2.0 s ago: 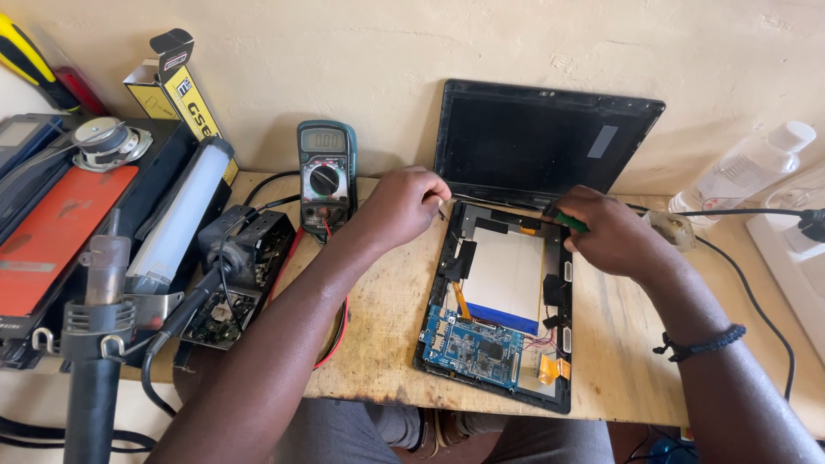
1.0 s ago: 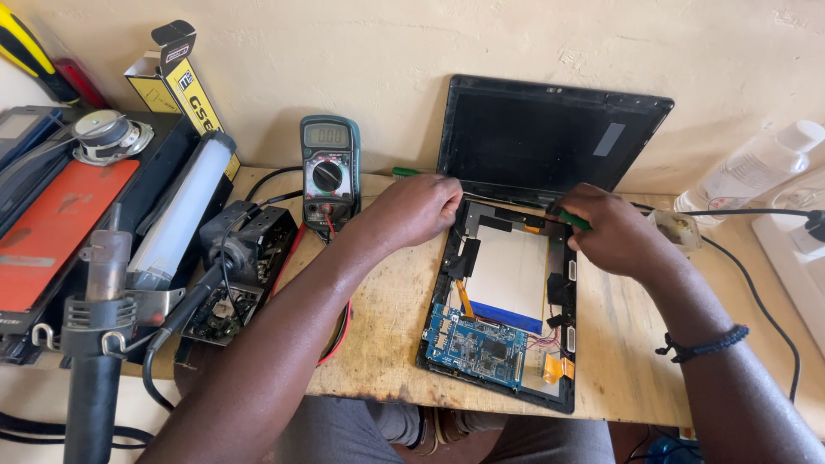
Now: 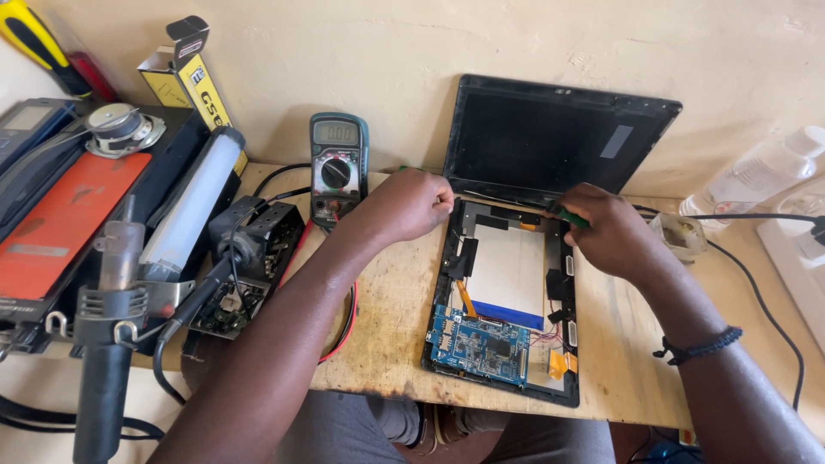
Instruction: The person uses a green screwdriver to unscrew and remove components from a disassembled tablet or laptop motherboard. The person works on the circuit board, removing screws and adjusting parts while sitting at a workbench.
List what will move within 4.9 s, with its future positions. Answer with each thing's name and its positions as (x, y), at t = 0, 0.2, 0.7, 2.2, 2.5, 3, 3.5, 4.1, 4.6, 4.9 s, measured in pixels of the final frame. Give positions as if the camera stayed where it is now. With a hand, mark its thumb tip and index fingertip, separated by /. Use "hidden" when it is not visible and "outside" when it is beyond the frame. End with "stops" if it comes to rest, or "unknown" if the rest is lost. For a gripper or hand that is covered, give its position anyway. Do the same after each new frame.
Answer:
left hand: (449, 208)/(440, 216) (441, 215)/(433, 223) (421, 217)/(413, 228) (435, 208)/(432, 212) (432, 209)/(423, 221) (425, 218)/(415, 226) (420, 229)/(414, 243) (425, 222)/(426, 232) (435, 296)/(425, 282) (433, 293)/(425, 277)
right hand: (564, 234)/(553, 212) (561, 228)/(550, 209) (550, 207)/(554, 195) (547, 221)/(546, 206) (545, 223)/(545, 209) (544, 223)/(544, 210) (546, 224)/(542, 209) (546, 223)/(543, 211) (548, 216)/(555, 220) (548, 223)/(547, 217)

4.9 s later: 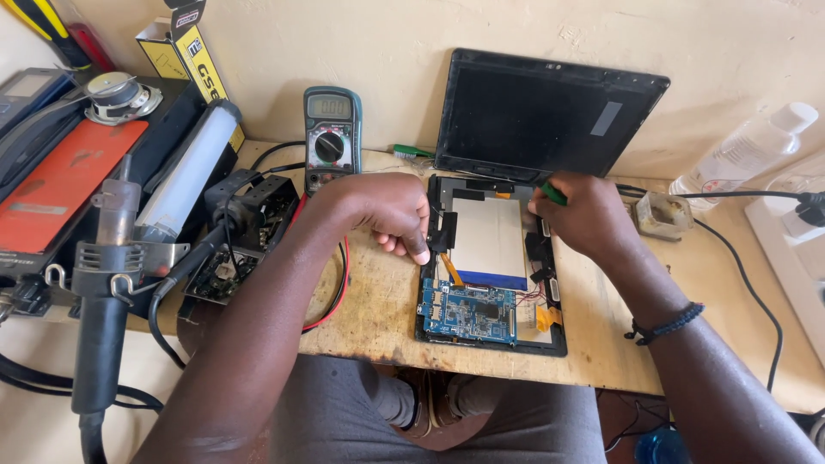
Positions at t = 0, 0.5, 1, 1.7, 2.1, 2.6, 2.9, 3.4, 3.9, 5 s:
green screwdriver: (552, 193) (531, 212) (487, 262) (514, 248) (522, 220) (509, 263) (516, 265) (521, 263) stops
left hand: (422, 263)/(414, 248) (420, 254)/(414, 241) (422, 248)/(420, 236) (426, 280)/(427, 260) (423, 286)/(425, 263) (421, 294)/(433, 269) stops
right hand: (536, 199)/(536, 193) (505, 229)/(503, 221) (486, 337)/(463, 261) (488, 276)/(483, 258) (504, 228)/(500, 219) (503, 315)/(484, 273) (502, 316)/(494, 283) (510, 311)/(492, 279) (509, 306)/(491, 278) (504, 307)/(487, 280)

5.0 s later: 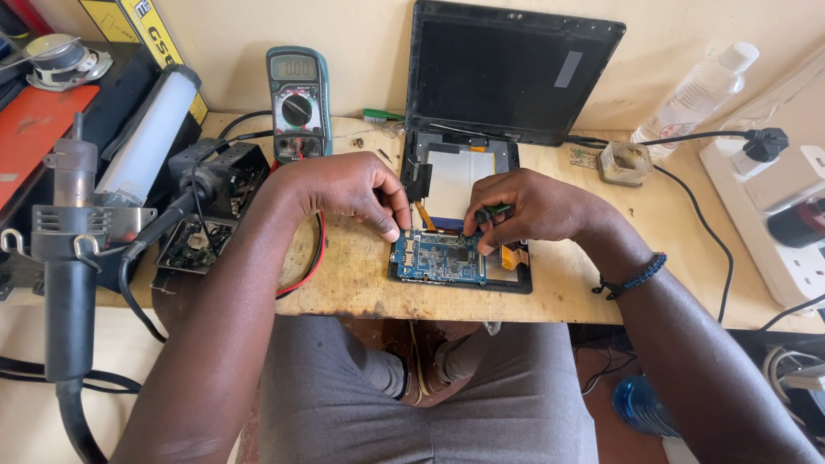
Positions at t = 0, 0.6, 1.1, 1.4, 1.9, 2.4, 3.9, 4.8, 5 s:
green screwdriver: (494, 211) (494, 212) (494, 212) (493, 213) (493, 214) (491, 213) (498, 156) (444, 138) (446, 138)
right hand: (475, 253)/(458, 228) (476, 252)/(456, 228) (476, 252)/(459, 230) (475, 253)/(460, 231) (475, 253)/(457, 230) (475, 254)/(456, 229) (477, 176)/(469, 176) (449, 132)/(462, 112) (446, 135)/(457, 113)

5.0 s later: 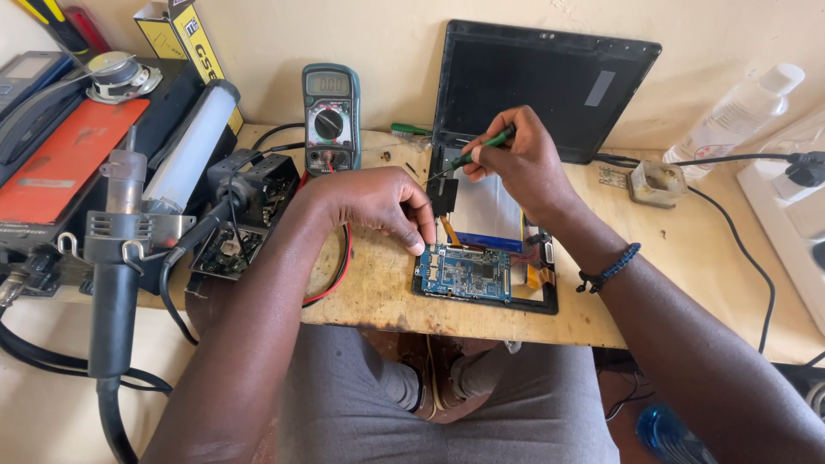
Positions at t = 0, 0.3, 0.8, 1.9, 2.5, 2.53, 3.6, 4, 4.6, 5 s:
green screwdriver: (474, 153) (481, 150) (509, 145) (503, 148) (499, 150) (500, 150) (485, 171) (446, 219) (439, 227) (438, 229)
left hand: (423, 257)/(433, 239) (422, 255)/(432, 237) (435, 206)/(428, 201) (454, 192)/(453, 181) (453, 190)/(449, 182) (453, 190)/(449, 183) (424, 245)/(440, 226) (432, 264)/(439, 237) (426, 265)/(425, 246) (428, 261)/(423, 249)
right hand: (475, 151)/(487, 130) (486, 143)/(499, 123) (527, 136)/(542, 116) (519, 138)/(533, 120) (515, 143)/(530, 121) (514, 144)/(529, 121) (478, 176)/(480, 130) (447, 227)/(424, 169) (436, 247)/(409, 187) (433, 254)/(408, 200)

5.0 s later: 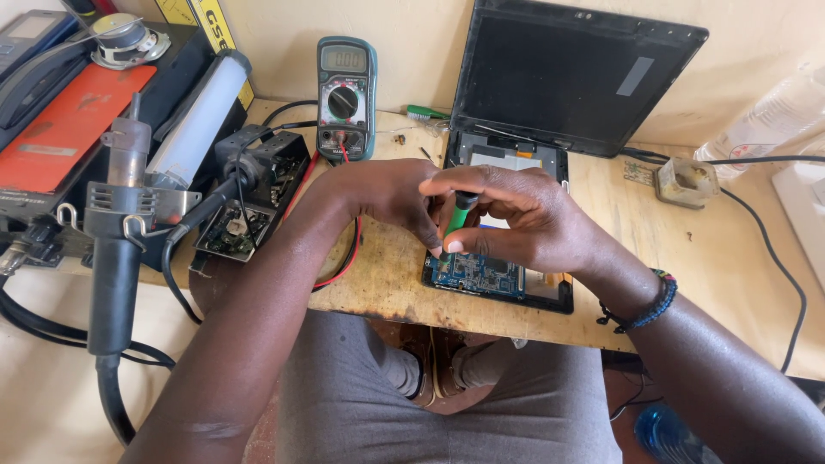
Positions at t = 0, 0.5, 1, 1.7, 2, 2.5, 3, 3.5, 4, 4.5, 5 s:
green screwdriver: (456, 220) (446, 224) (444, 224) (437, 255) (440, 247) (443, 236) (447, 224) (450, 218) (446, 221) (452, 225) (469, 192)
blue circuit board: (478, 269) (477, 275) (476, 273) (473, 275) (450, 283) (456, 284) (476, 277) (474, 277) (475, 277) (475, 273) (477, 268)
left hand: (440, 252)/(436, 240) (452, 262)/(450, 229) (439, 253)/(447, 219) (431, 205)/(435, 203) (419, 206)/(424, 198) (419, 214)/(423, 208) (435, 238)/(426, 219) (437, 246)/(440, 229) (439, 242)/(453, 243) (439, 241)/(448, 248) (441, 244)/(440, 235)
right hand: (449, 247)/(426, 188) (437, 245)/(419, 222) (436, 233)/(414, 244) (409, 237)/(399, 246) (409, 240)/(426, 239) (414, 239)/(413, 252) (438, 253)/(420, 232) (428, 234)/(407, 225) (434, 252)/(424, 217) (451, 236)/(438, 240) (470, 198)/(451, 198)

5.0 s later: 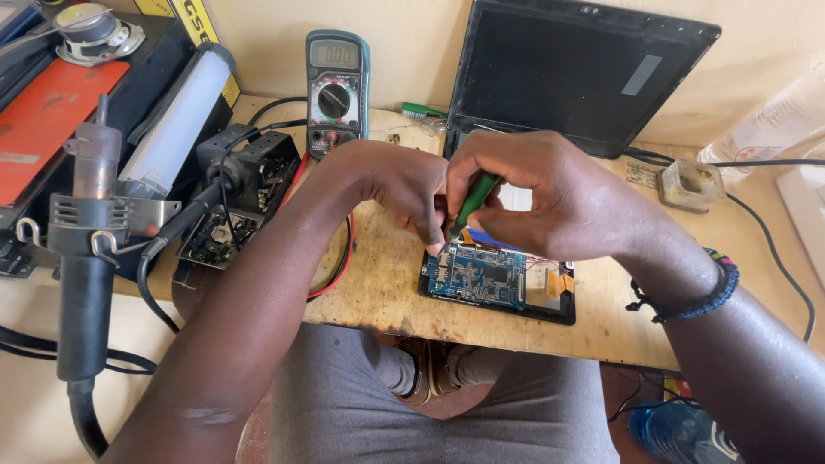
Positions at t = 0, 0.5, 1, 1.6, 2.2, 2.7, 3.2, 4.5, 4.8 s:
green screwdriver: (472, 204) (460, 215) (457, 218) (437, 233) (441, 229) (445, 214) (468, 195) (523, 176) (528, 171)
blue circuit board: (477, 276) (477, 276) (477, 276) (472, 285) (472, 288) (474, 280) (476, 277) (497, 279) (502, 273)
left hand: (440, 252)/(438, 242) (438, 252)/(441, 240) (435, 252)/(461, 239) (434, 223)/(450, 229) (414, 231)/(445, 235) (436, 243)/(416, 220) (424, 247)/(441, 238) (443, 258)/(467, 250) (447, 248)/(468, 243)
right hand: (472, 210)/(452, 210) (466, 220)/(441, 221) (461, 223)/(438, 227) (439, 243)/(417, 232) (407, 240)/(418, 221) (412, 225)/(420, 206) (448, 217)/(440, 199) (514, 174)/(525, 140) (526, 162)/(536, 124)

